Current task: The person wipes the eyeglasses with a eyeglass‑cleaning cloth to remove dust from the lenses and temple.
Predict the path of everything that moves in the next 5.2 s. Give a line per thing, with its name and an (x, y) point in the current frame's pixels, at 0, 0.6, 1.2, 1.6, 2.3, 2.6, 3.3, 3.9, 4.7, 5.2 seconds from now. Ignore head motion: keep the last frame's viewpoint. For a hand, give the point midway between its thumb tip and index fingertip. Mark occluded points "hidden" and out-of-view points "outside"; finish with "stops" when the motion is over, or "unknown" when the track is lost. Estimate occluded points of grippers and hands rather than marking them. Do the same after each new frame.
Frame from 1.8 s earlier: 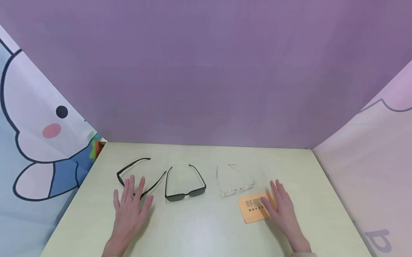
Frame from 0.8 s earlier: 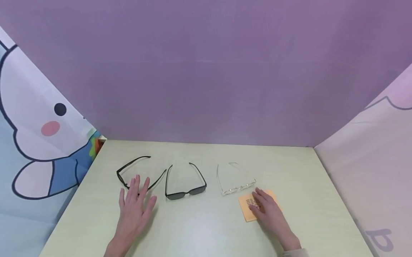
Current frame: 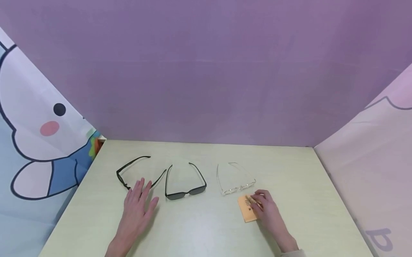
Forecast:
black thick-framed sunglasses: (134, 178) (134, 178) (134, 178) (134, 178) (134, 180) (131, 182) (136, 177) (154, 175) (184, 173) (200, 173)
orange cleaning cloth: (250, 207) (253, 204) (253, 204) (253, 204) (251, 205) (250, 206) (246, 206) (243, 204) (238, 202) (233, 194)
left hand: (152, 190) (153, 192) (152, 190) (148, 191) (141, 194) (138, 192) (139, 188) (149, 189) (169, 190) (184, 188)
right hand: (250, 201) (255, 198) (253, 199) (253, 200) (251, 201) (249, 202) (244, 202) (242, 201) (237, 197) (234, 190)

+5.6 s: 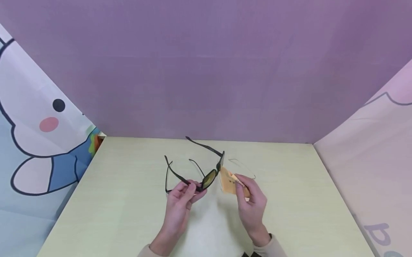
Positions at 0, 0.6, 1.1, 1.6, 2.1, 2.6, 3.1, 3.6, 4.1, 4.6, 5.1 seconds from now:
orange cleaning cloth: (230, 182) (220, 175) (219, 171) (218, 171) (220, 172) (218, 172) (213, 176) (209, 182) (211, 181) (213, 180) (217, 175)
right hand: (235, 181) (215, 187) (216, 184) (215, 185) (216, 185) (215, 183) (211, 188) (207, 192) (209, 192) (211, 192) (215, 186)

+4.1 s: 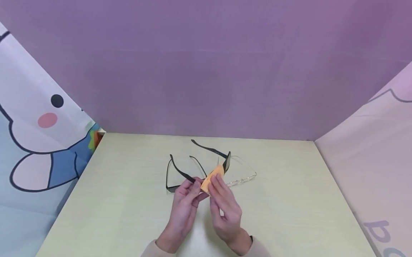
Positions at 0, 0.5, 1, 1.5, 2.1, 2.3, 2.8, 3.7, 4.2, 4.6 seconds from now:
black thick-framed sunglasses: (217, 166) (217, 166) (217, 167) (218, 168) (215, 167) (217, 166) (225, 176) (221, 174) (221, 175) (222, 177)
orange cleaning cloth: (212, 178) (215, 177) (219, 172) (220, 171) (210, 181) (223, 178) (236, 165) (229, 169) (230, 170) (234, 166)
right hand: (211, 190) (213, 189) (217, 184) (219, 183) (210, 194) (228, 181) (237, 171) (229, 180) (230, 178) (234, 171)

